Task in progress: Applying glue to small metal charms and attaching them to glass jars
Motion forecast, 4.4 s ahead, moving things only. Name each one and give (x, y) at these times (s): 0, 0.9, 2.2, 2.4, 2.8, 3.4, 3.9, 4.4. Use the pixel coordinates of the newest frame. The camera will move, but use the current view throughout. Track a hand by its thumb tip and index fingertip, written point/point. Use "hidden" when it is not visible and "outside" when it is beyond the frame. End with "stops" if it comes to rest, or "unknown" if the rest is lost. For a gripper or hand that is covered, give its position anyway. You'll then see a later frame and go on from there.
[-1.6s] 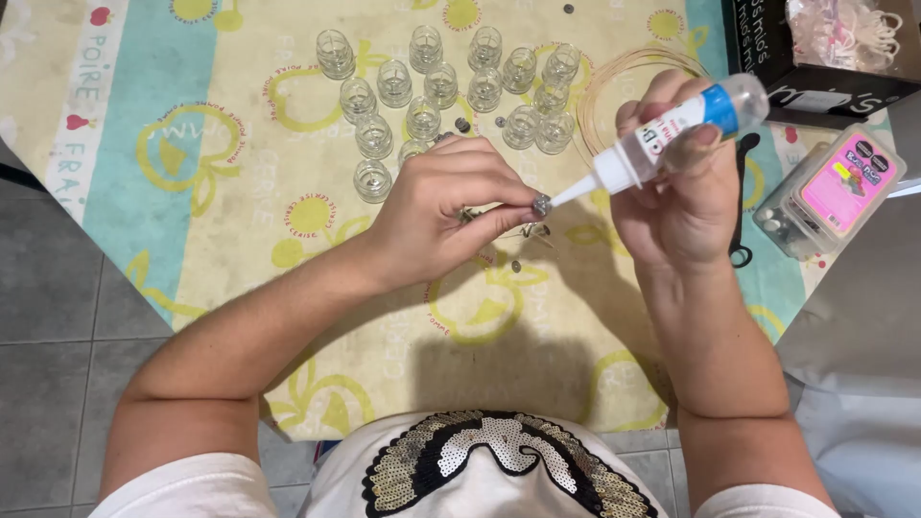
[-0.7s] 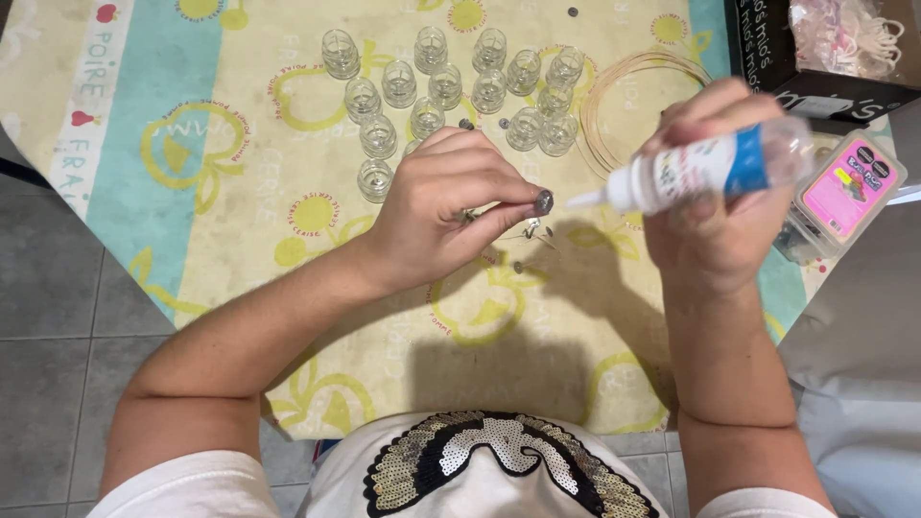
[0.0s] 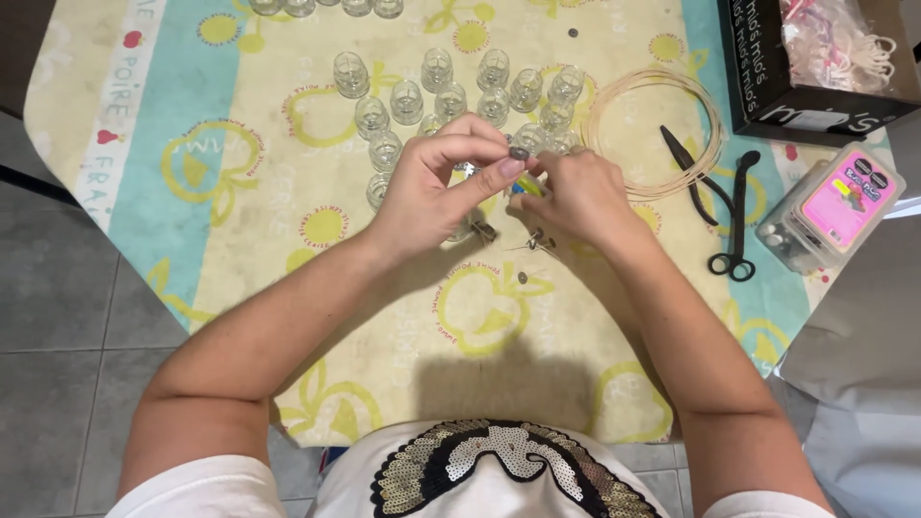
glue bottle with blue and white label: (528, 187) hidden (561, 203) stops
round metal tab with wick: (518, 152) (504, 153) (619, 105) (618, 74) (612, 77) (638, 64) (584, 145) (580, 147)
small clear glass jar: hidden hidden outside (495, 52) (541, 107) (554, 103) (589, 139) (587, 144)
left hand: (520, 169)/(524, 168) (506, 165)/(521, 159) (434, 6)/outside (502, 85)/(498, 23) (556, 132)/outside (579, 138)/(554, 69) (591, 154)/(586, 100) (583, 156)/(589, 113)
right hand: (522, 201)/(536, 179) (521, 192)/(514, 194) (660, 127)/(658, 123) (628, 99)/(635, 89) (626, 105)/(619, 113) (637, 97)/(630, 114) (610, 151)/(627, 159) (602, 157)/(607, 163)

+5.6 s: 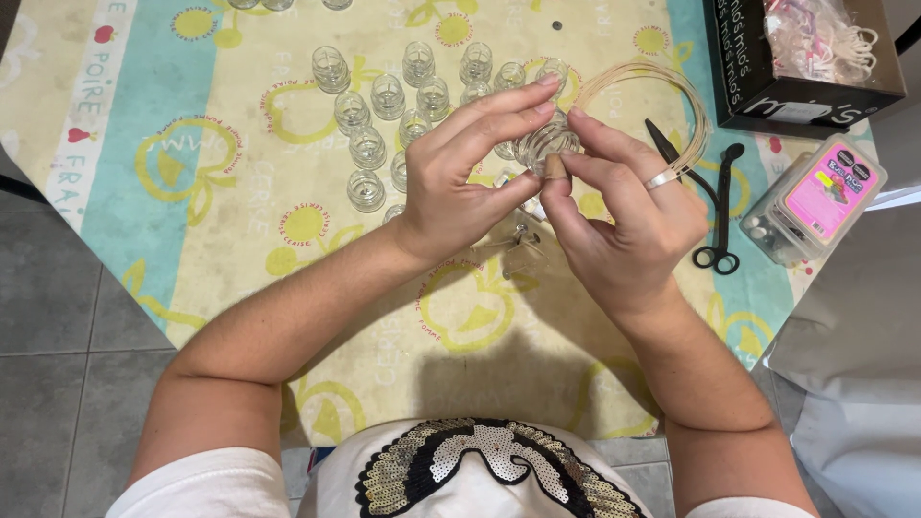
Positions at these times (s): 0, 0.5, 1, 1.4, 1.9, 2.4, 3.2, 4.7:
glue bottle with blue and white label: (531, 206) (531, 206) (531, 206) (531, 206) (531, 206) (531, 206) (531, 206) (733, 98)
round metal tab with wick: hidden hidden hidden (521, 229) (500, 199) (547, 131) (539, 97) (580, 167)
small clear glass jar: (547, 144) (544, 136) (380, 3) (376, 47) stops
left hand: (547, 150)/(551, 111) (548, 151)/(545, 98) (394, 14)/(360, 13) (389, 53)/(368, 45) (497, 99)/(498, 92) (550, 165)/(556, 148) (545, 117)/(543, 106) (577, 179)/(579, 166)
right hand: (565, 154)/(565, 162) (560, 152)/(571, 137) (597, 113)/(595, 107) (546, 198)/(536, 190) (502, 189)/(505, 186) (566, 128)/(553, 133) (541, 148)/(540, 145) (804, 97)/(721, 63)

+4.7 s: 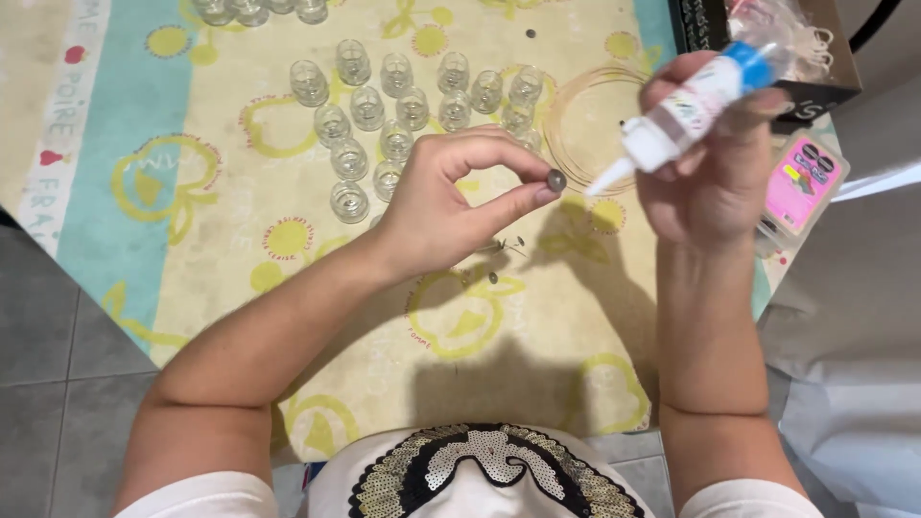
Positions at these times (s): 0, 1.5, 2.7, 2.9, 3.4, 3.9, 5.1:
glue bottle with blue and white label: (695, 111) (693, 135) (709, 158) (718, 174) (729, 150) (721, 161) (716, 159)
round metal tab with wick: (555, 180) (563, 202) (560, 193) (554, 185) (556, 191) (556, 190) (551, 181)
left hand: (553, 190)/(555, 178) (562, 208)/(557, 199) (560, 199)/(548, 196) (554, 191)/(543, 186) (559, 198)/(547, 193) (558, 198)/(545, 190) (553, 189)/(538, 183)
right hand: (762, 107)/(684, 75) (748, 127)/(706, 122) (738, 206)/(724, 123) (754, 219)/(737, 134) (751, 195)/(750, 115) (743, 206)/(748, 121) (754, 204)/(761, 116)

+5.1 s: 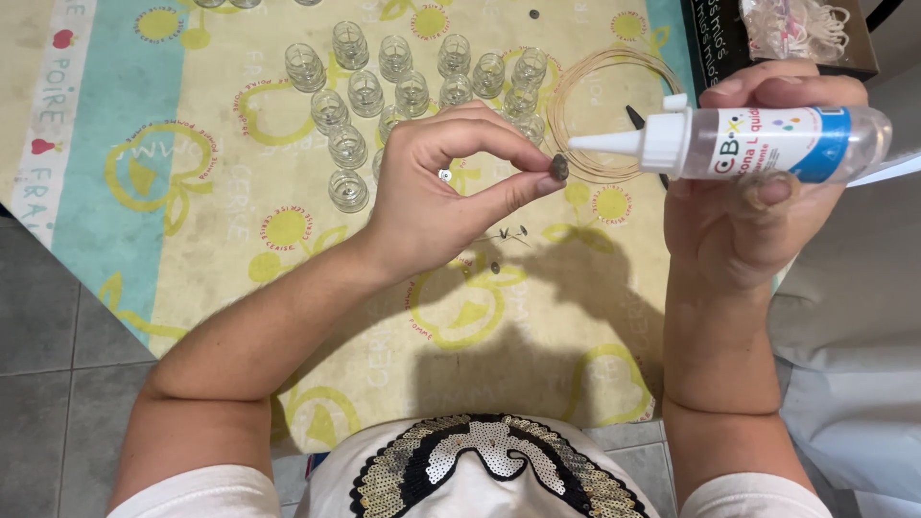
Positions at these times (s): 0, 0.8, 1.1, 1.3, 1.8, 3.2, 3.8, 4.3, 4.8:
glue bottle with blue and white label: (745, 144) (494, 181) (505, 179) stops
round metal tab with wick: (558, 168) (523, 108) (514, 89) (507, 82) (520, 103) (594, 117) (513, 228) (507, 223) (505, 221)
small clear glass jar: hidden hidden hidden hidden hidden outside (508, 226) (499, 222) (494, 220)
left hand: (560, 177)/(545, 170) (512, 125)/(519, 110) (506, 110)/(511, 99) (506, 110)/(503, 90) (516, 127)/(519, 104) (425, 50)/(400, 9) (514, 241)/(514, 188) (511, 232)/(511, 187) (510, 232)/(509, 184)
right hand: (775, 193)/(783, 98) (486, 202)/(508, 176) (501, 155)/(513, 157) (517, 162)/(509, 151) (535, 145)/(529, 140) (660, 121)/(665, 128) (546, 249)/(555, 246) (534, 241)/(537, 242) (527, 242)/(531, 240)

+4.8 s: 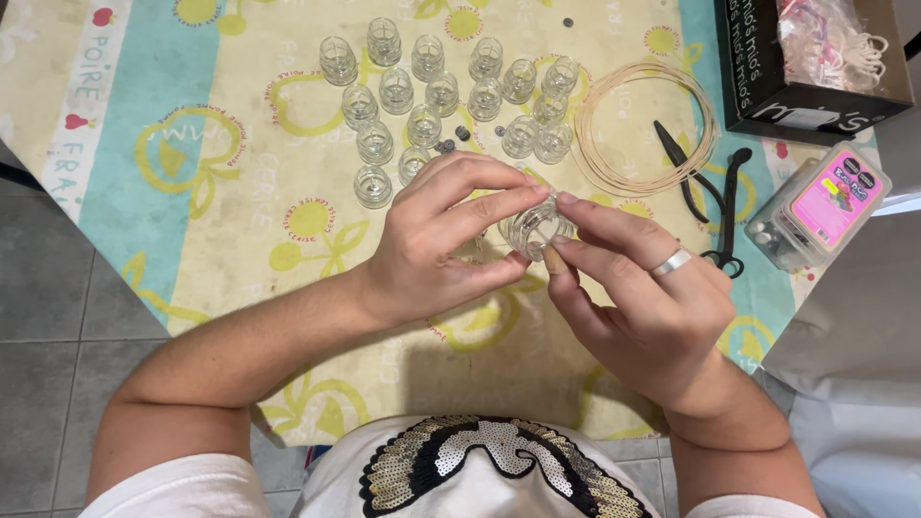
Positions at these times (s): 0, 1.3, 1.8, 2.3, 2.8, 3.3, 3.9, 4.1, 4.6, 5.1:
glue bottle with blue and white label: (548, 187) (548, 187) (548, 187) (548, 187) (548, 187) (548, 187) (529, 172) (587, 121) (592, 133) (593, 143)
round metal tab with wick: hidden hidden hidden (539, 238) (534, 230) (519, 227) (519, 203) (515, 207) stops
small clear glass jar: (538, 227) hidden hidden hidden (410, 11) stops
right hand: (555, 250)/(559, 248) (563, 177)/(567, 156) (548, 214)/(539, 208) (555, 238)/(542, 230) (554, 245)/(558, 237) (538, 240)/(547, 237) (528, 191)/(543, 174) (580, 138)/(575, 103) (617, 124)/(592, 129) (614, 128)/(629, 135)

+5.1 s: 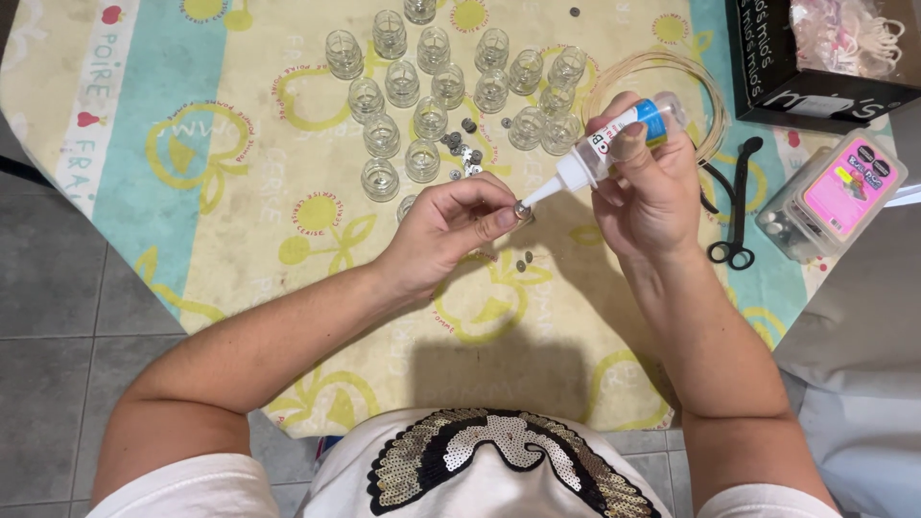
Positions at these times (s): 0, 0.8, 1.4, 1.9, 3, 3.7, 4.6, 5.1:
glue bottle with blue and white label: (607, 148) (614, 154) (616, 165) (602, 192) hidden (542, 199) stops
round metal tab with wick: (522, 210) (515, 208) (512, 207) (517, 214) (496, 175) (493, 189) (645, 123) (629, 153)
small clear glass jar: hidden hidden hidden hidden hidden hidden outside (514, 142)
left hand: (514, 219)/(517, 214) (510, 220)/(510, 211) (508, 216)/(505, 208) (511, 219)/(509, 209) (497, 188)/(499, 181) (501, 206)/(490, 193) outside (523, 164)/(519, 106)
right hand: (626, 128)/(641, 135) (629, 150)/(618, 139) (627, 159)/(621, 150) (595, 219)/(597, 168) (502, 201)/(501, 201) (512, 190)/(508, 188) (678, 141)/(675, 143) (693, 150)/(704, 157)

